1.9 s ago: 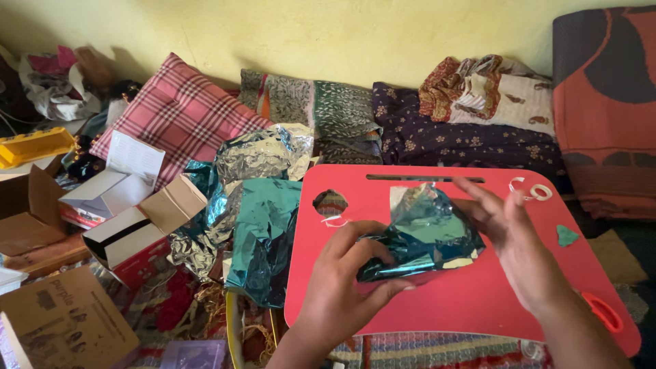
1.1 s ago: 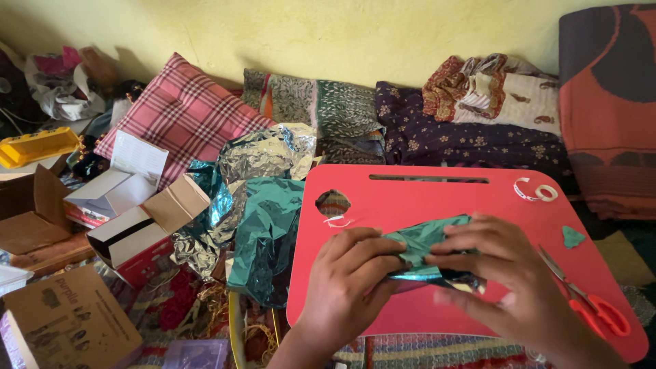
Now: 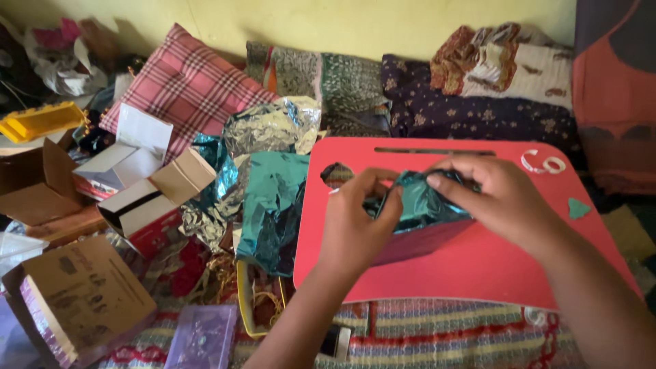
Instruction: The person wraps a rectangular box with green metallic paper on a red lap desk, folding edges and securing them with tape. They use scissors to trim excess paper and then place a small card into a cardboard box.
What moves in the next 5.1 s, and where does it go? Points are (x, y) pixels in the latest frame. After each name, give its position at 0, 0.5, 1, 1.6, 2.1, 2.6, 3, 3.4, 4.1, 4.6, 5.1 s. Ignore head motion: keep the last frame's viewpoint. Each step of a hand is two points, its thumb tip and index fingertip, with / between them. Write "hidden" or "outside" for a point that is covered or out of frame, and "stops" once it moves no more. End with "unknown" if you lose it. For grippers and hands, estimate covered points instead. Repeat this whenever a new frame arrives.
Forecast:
box wrapped in green metallic paper: (422, 217) (414, 225) (418, 224) (422, 231) (438, 276) (437, 272) (435, 236) (443, 235) (458, 248) stops
left hand: (397, 193)/(394, 182) (407, 185)/(396, 186) (399, 178)/(393, 180) (401, 193)/(393, 186) (421, 263)/(358, 227) (439, 313)/(377, 286) (451, 275)/(378, 255) (468, 282)/(474, 257) (525, 343)/(497, 310) (462, 333)/(459, 332) (477, 336)/(473, 331)
right hand: (434, 183)/(432, 180) (426, 187)/(425, 183) (422, 180)/(412, 173) (424, 193)/(416, 187) (454, 255)/(470, 211) (474, 302)/(472, 257) (478, 260)/(476, 224) (475, 256)/(474, 224) (495, 264)/(492, 254) (501, 318)/(498, 289) (504, 328)/(491, 308)

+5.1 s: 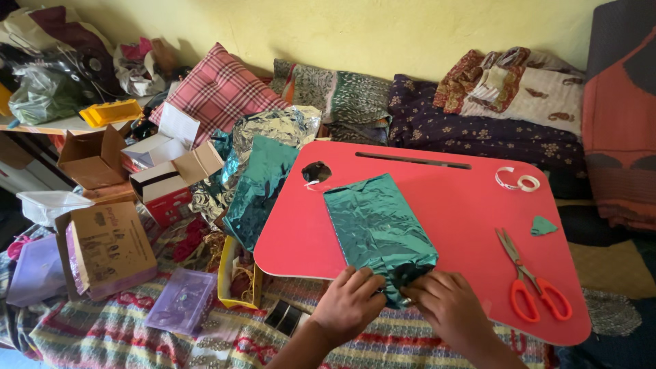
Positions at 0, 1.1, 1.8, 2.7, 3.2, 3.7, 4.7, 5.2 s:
left hand: (378, 306)/(375, 300) (372, 290)/(391, 277) (381, 283)/(394, 275) (381, 290)/(386, 284) (380, 282)/(378, 260) (385, 277)/(371, 267) (382, 269)/(376, 268) (379, 264)/(370, 267)
right hand: (414, 310)/(403, 289) (410, 315)/(403, 294) (406, 316)/(399, 299) (402, 305)/(402, 293) (394, 271)/(394, 262) (394, 268)/(393, 261) (388, 263)/(400, 252) (396, 266)/(396, 259)

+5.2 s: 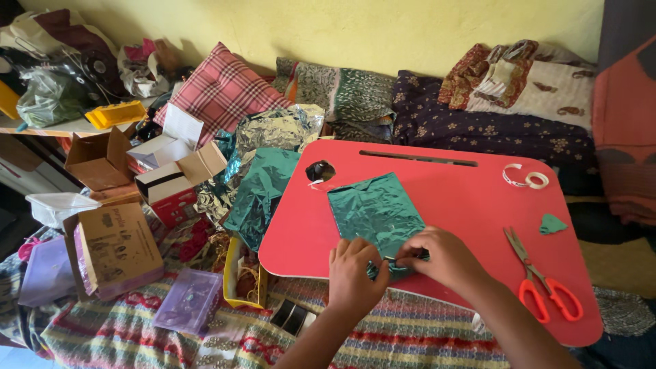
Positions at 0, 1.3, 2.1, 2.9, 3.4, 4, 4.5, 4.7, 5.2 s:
orange-handled scissors: (536, 275) (536, 275) (527, 276) (564, 352) outside outside outside (578, 368) (560, 358)
small clear tape roll: (478, 322) (478, 322) (478, 322) (484, 330) stops
left hand: (385, 263)/(375, 267) (382, 263)/(356, 224) (484, 331)/(460, 312) (479, 313)/(472, 307) (483, 315)/(478, 316) stops
right hand: (402, 266)/(402, 258) (509, 330)/(522, 331) (522, 300)/(543, 285) (582, 365)/(572, 353) outside outside outside outside (578, 363)/(567, 362)

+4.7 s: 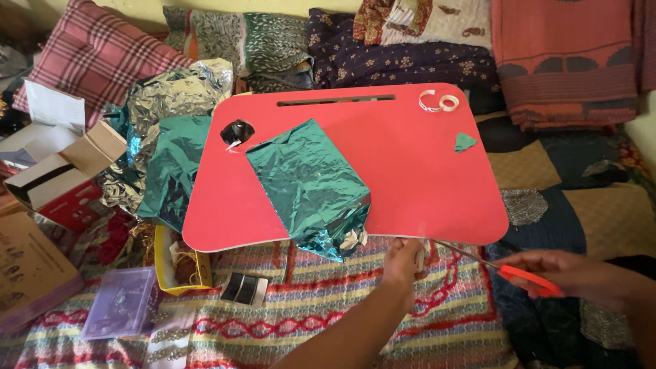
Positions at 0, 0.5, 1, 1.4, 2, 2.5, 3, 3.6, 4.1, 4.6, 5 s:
orange-handled scissors: (498, 268) (484, 263) (484, 258) (501, 248) (487, 264) (469, 257) (470, 260) (476, 255) (473, 262) (488, 228) (462, 213)
small clear tape roll: (420, 259) (422, 258) (432, 270) (433, 268) (425, 261) hidden hidden hidden (415, 245) (421, 250) (422, 261)
left hand: (420, 244)/(413, 246) (422, 242)/(414, 246) (428, 251)/(424, 252) (432, 246)/(428, 250) (428, 241)/(427, 243) (428, 239)/(426, 243) (430, 242)/(427, 246) (432, 237)/(429, 237) (432, 238)/(428, 238) (434, 244)/(433, 243) (426, 243)/(435, 242)
right hand: (508, 272)/(505, 270) (498, 264)/(490, 264) (503, 263)/(493, 258) (511, 251)/(505, 263) (497, 259)/(485, 275) (477, 254)/(468, 267) (477, 258)/(469, 273) (500, 257)/(471, 268) (484, 265)/(465, 272) (486, 237)/(479, 232) (456, 222)/(455, 205)

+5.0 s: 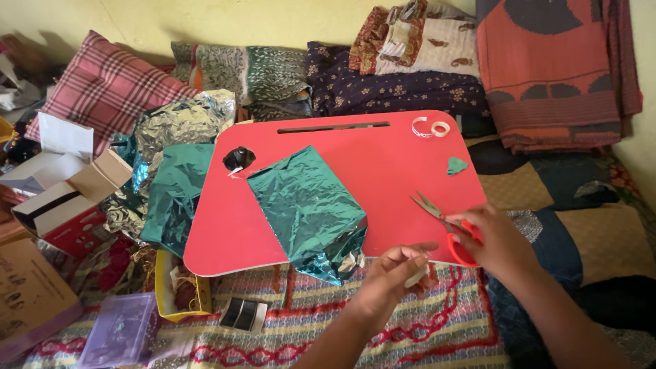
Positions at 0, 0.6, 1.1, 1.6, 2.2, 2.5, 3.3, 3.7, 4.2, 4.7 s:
box wrapped in green metallic paper: (308, 211) (308, 211) (308, 211) (308, 211) (308, 211) (308, 211) (312, 212) (308, 199) (269, 163) (252, 172)
small clear tape roll: (416, 275) (413, 270) (420, 269) (421, 289) hidden hidden (418, 275) stops
left hand: (420, 258)/(429, 257) (411, 249)/(422, 253) (423, 253)/(423, 253) (431, 263)/(430, 267) (423, 263)/(414, 282) (422, 267)/(410, 278) (300, 273)/(308, 235) (277, 242)/(260, 188) (233, 197)/(206, 163) (222, 190)/(206, 164)
right hand: (450, 238)/(448, 222) (440, 258)/(435, 249) (433, 244)/(447, 218) (430, 252)/(444, 228) (424, 242)/(434, 221) (420, 243)/(429, 219) (383, 230)/(384, 190) (373, 196)/(382, 152) (320, 138)/(338, 104) (275, 174)/(293, 107)

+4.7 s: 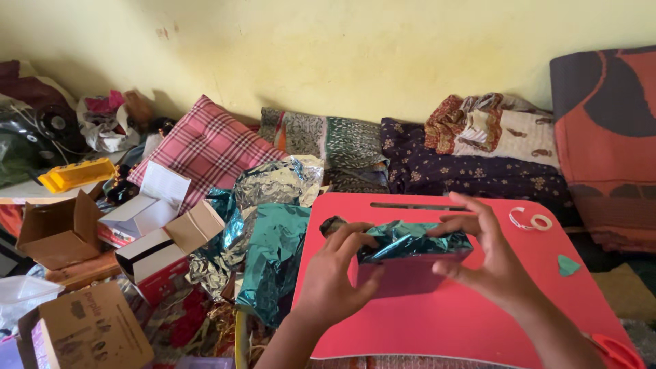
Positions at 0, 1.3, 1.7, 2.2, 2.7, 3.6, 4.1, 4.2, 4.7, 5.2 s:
box wrapped in green metallic paper: (412, 256) (404, 241) (406, 244) (416, 252) (419, 254) (402, 260) (397, 271) (399, 272) (398, 275) (403, 289)
left hand: (383, 273)/(372, 245) (386, 203)/(374, 205) (381, 210)/(385, 203) (386, 224)/(393, 226) (389, 222)/(384, 231) (392, 308)/(399, 280) (396, 339)/(397, 309) (404, 344)/(398, 314) (411, 350)/(394, 312) (380, 360)/(388, 335)
right hand: (439, 262)/(456, 196) (428, 203)/(447, 166) (429, 210)/(438, 168) (428, 219)/(421, 186) (431, 272)/(431, 192) (435, 307)/(427, 276) (423, 320)/(430, 281) (420, 320)/(425, 281) (423, 315)/(422, 273) (425, 329)/(424, 292)

